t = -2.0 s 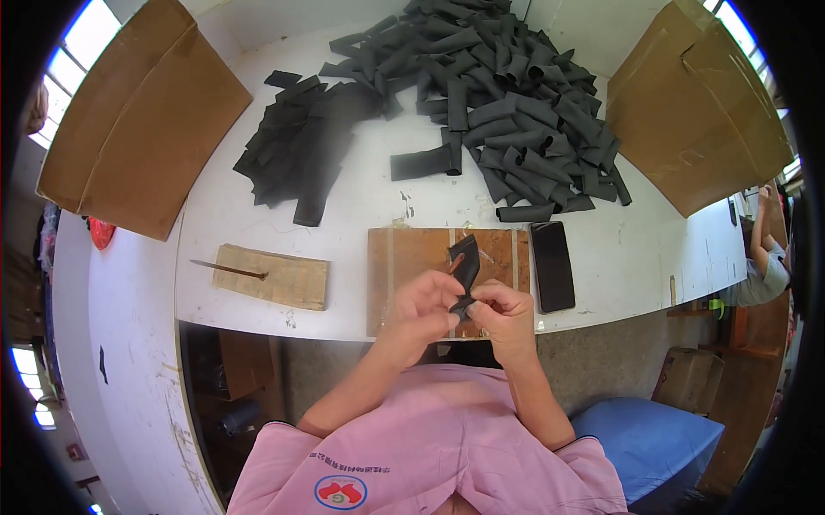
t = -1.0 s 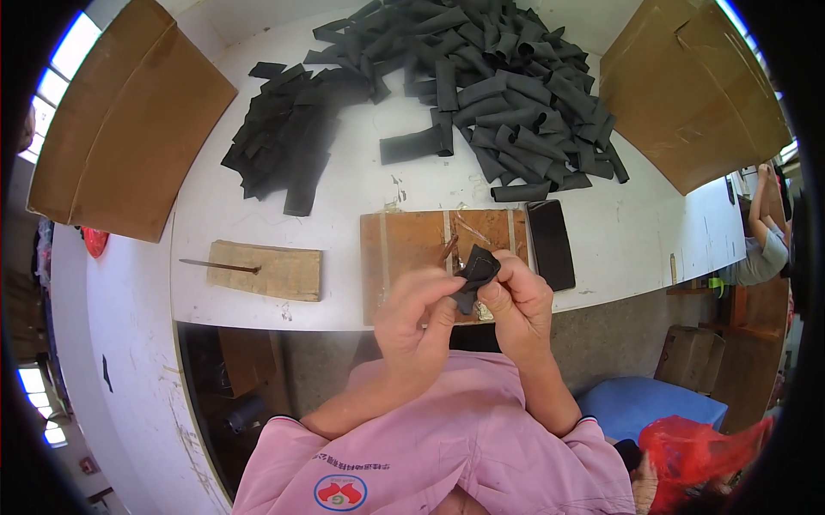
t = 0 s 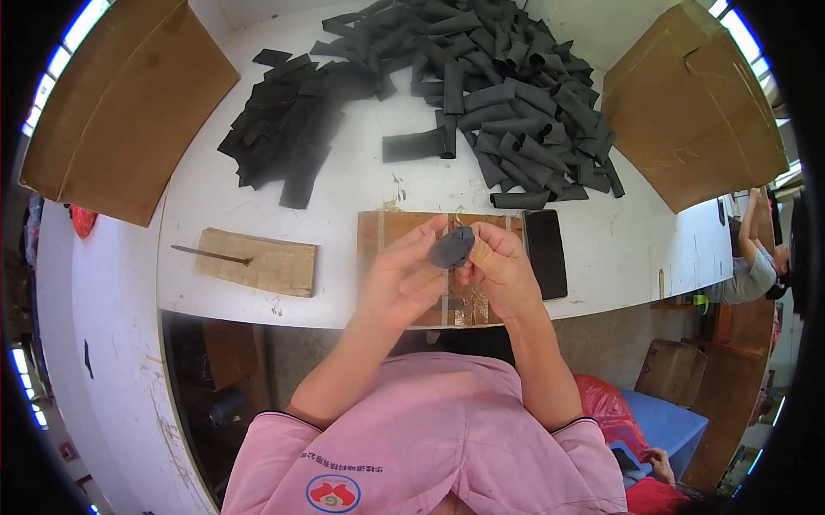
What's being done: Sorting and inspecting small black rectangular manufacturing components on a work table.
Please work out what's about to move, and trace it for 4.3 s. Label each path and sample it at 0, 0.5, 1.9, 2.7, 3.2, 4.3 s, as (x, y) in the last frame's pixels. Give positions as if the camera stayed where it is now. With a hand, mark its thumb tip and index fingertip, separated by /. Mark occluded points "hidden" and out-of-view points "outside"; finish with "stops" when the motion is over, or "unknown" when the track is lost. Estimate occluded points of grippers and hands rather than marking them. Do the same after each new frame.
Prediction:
left hand: (422, 236)/(444, 218) (431, 240)/(429, 210) (418, 242)/(440, 224) (457, 253)/(459, 231) (468, 261)/(468, 254) (418, 228)/(428, 222)
right hand: (468, 234)/(463, 252) (466, 222)/(459, 242) (444, 261)/(465, 248) (443, 262)/(460, 257) (448, 264)/(451, 260) (437, 267)/(457, 265)

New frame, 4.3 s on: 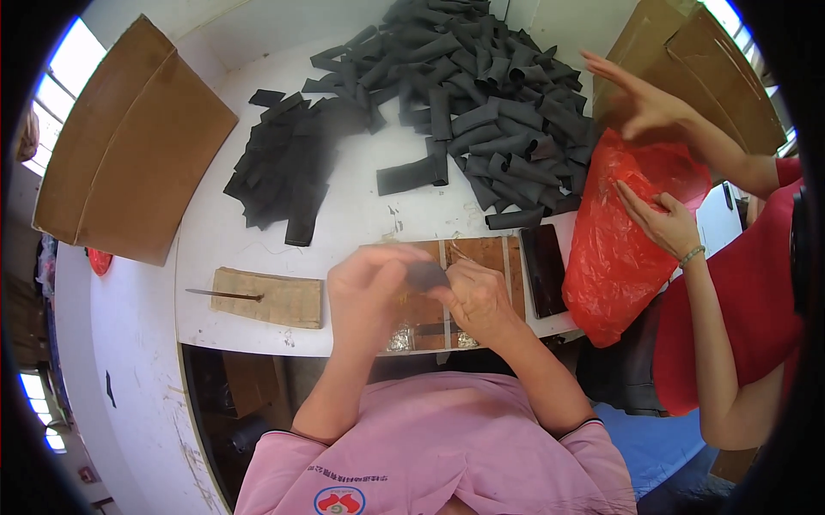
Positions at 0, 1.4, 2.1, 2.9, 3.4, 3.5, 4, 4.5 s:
black fabric sleeve: (405, 176) (371, 223) (445, 321) (449, 317) (445, 322) (445, 322) (439, 312) (439, 309)
left hand: (399, 267)/(410, 260) (374, 232)/(374, 223) (405, 310)/(433, 298) (433, 326)/(433, 326) (432, 334)/(430, 328) (431, 337)/(429, 329) (425, 324)/(423, 323) (420, 322)/(421, 317)
right hand: (430, 297)/(450, 293) (440, 325)/(448, 326) (445, 329)/(448, 318) (472, 323)/(470, 319) (471, 328)/(468, 322) (470, 328)/(467, 321) (440, 343)/(456, 319) (439, 330)/(444, 329)

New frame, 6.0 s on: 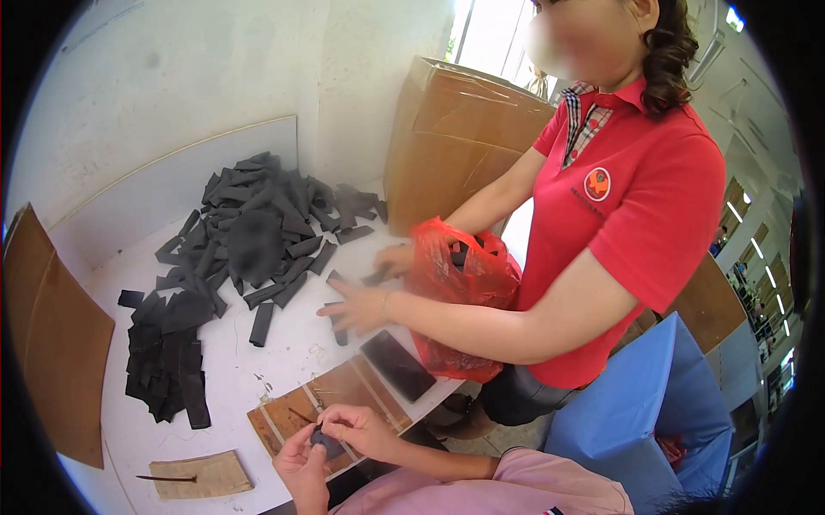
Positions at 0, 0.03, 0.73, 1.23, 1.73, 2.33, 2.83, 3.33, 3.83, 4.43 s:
black fabric sleeve: (325, 442) (324, 443) (281, 445) (300, 416) (304, 425) (312, 410) (308, 407) (319, 402) (315, 408) (295, 408)
left hand: (320, 446)/(312, 426) (317, 445)/(310, 428) (253, 440)/(269, 411) (287, 423)/(289, 404) (284, 433)/(288, 408) (289, 416)/(281, 397) (290, 422)/(283, 413) (321, 405)/(317, 401) (297, 404)/(301, 395) (261, 405)/(270, 398)
right hand: (326, 430)/(321, 431) (325, 431)/(321, 431) (287, 420)/(293, 423) (301, 392)/(306, 408) (307, 413)/(307, 422) (310, 396)/(314, 404) (313, 423)/(323, 413) (314, 416)/(314, 416) (311, 420)/(310, 410) (308, 424)/(323, 419)

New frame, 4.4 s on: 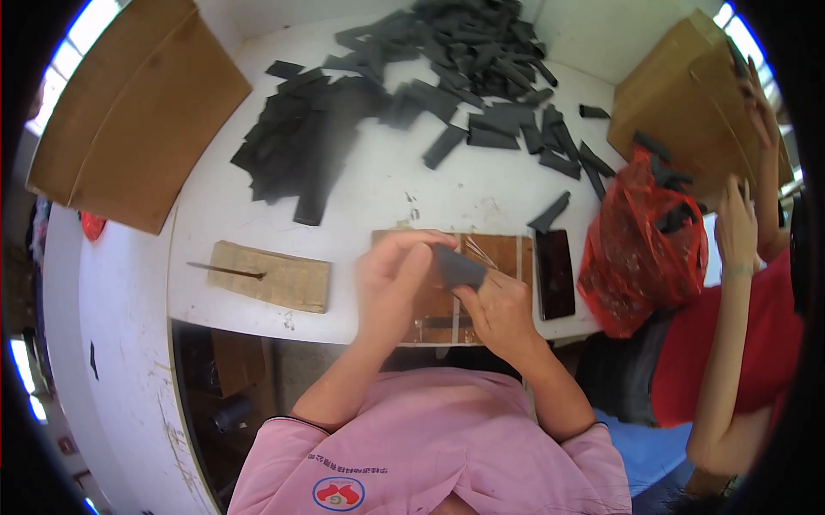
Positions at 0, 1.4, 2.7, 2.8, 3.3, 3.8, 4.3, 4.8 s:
black fabric sleeve: (311, 201) (456, 330) (523, 317) (522, 314) (523, 314) (495, 319) (481, 279) (492, 273)
left hand: (428, 247)/(440, 243) (453, 347)/(451, 332) (497, 309)/(495, 312) (487, 310)/(489, 309) (478, 318)/(483, 311) (475, 321)/(475, 316) (464, 317)/(459, 299) (448, 308)/(449, 287)
right hand: (453, 291)/(472, 293) (461, 348)/(469, 335) (523, 325)/(529, 320) (517, 327)/(524, 320) (512, 332)/(517, 322) (477, 333)/(490, 307) (476, 312)/(479, 306) (478, 300)/(474, 312)

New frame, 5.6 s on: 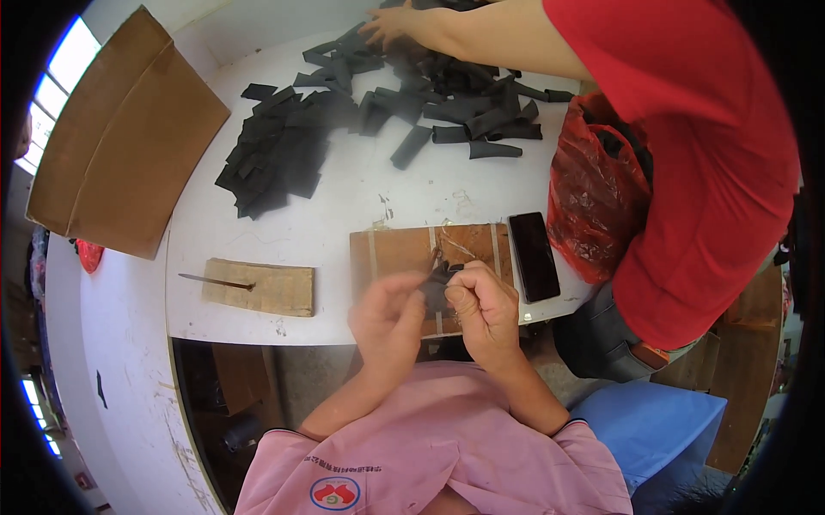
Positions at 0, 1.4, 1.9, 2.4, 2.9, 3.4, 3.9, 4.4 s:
black fabric sleeve: (441, 286) (439, 260) (434, 266) (415, 256) (444, 253) (429, 265) (442, 268) (444, 262)
left hand: (419, 291)/(411, 276) (411, 262)/(427, 238) (417, 266)/(421, 246) (396, 264)/(394, 258) (459, 263)/(461, 253) (428, 263)/(445, 248) (459, 275)/(455, 259) (458, 271)/(456, 258)
right hand: (447, 292)/(455, 291) (449, 243)/(448, 262) (438, 253)/(437, 266) (431, 274)/(452, 265) (436, 270)/(441, 261) (440, 274)/(453, 273) (447, 272)/(446, 262) (434, 276)/(427, 264)

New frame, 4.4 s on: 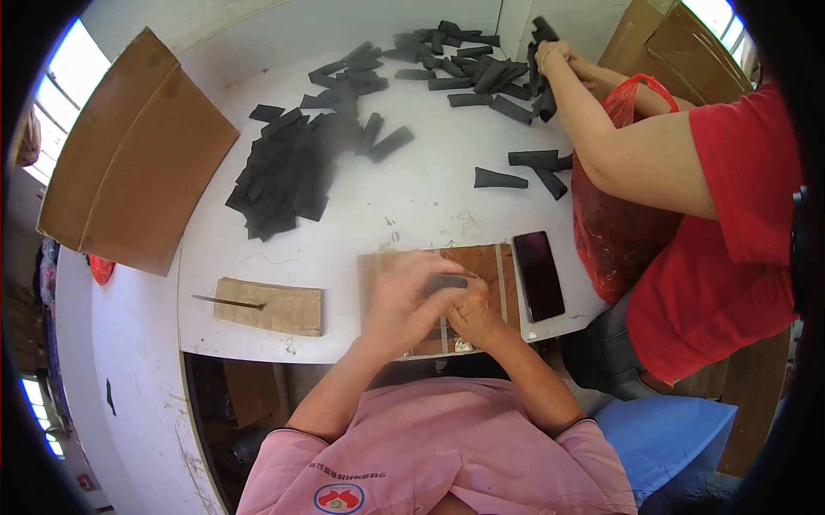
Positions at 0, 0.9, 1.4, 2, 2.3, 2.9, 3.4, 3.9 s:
black fabric sleeve: (446, 283) (447, 284) (473, 281) (373, 135) stops
black fabric sleeve: hidden hidden hidden (286, 198) (359, 262) (444, 326) (455, 319) (458, 322)
left hand: (456, 296)/(454, 283) (423, 281)/(421, 275) (434, 282)/(433, 273) (305, 209)/(301, 210) (364, 295)/(360, 292) (402, 319)/(408, 313) (428, 309)/(433, 306) (446, 334)/(444, 330)
right hand: (436, 299)/(429, 287) (433, 296)/(448, 296) (434, 295)/(447, 292) (478, 247)/(472, 251) (445, 333)/(447, 337) (452, 331)/(454, 325) (450, 320)/(456, 317) (469, 321)/(470, 317)

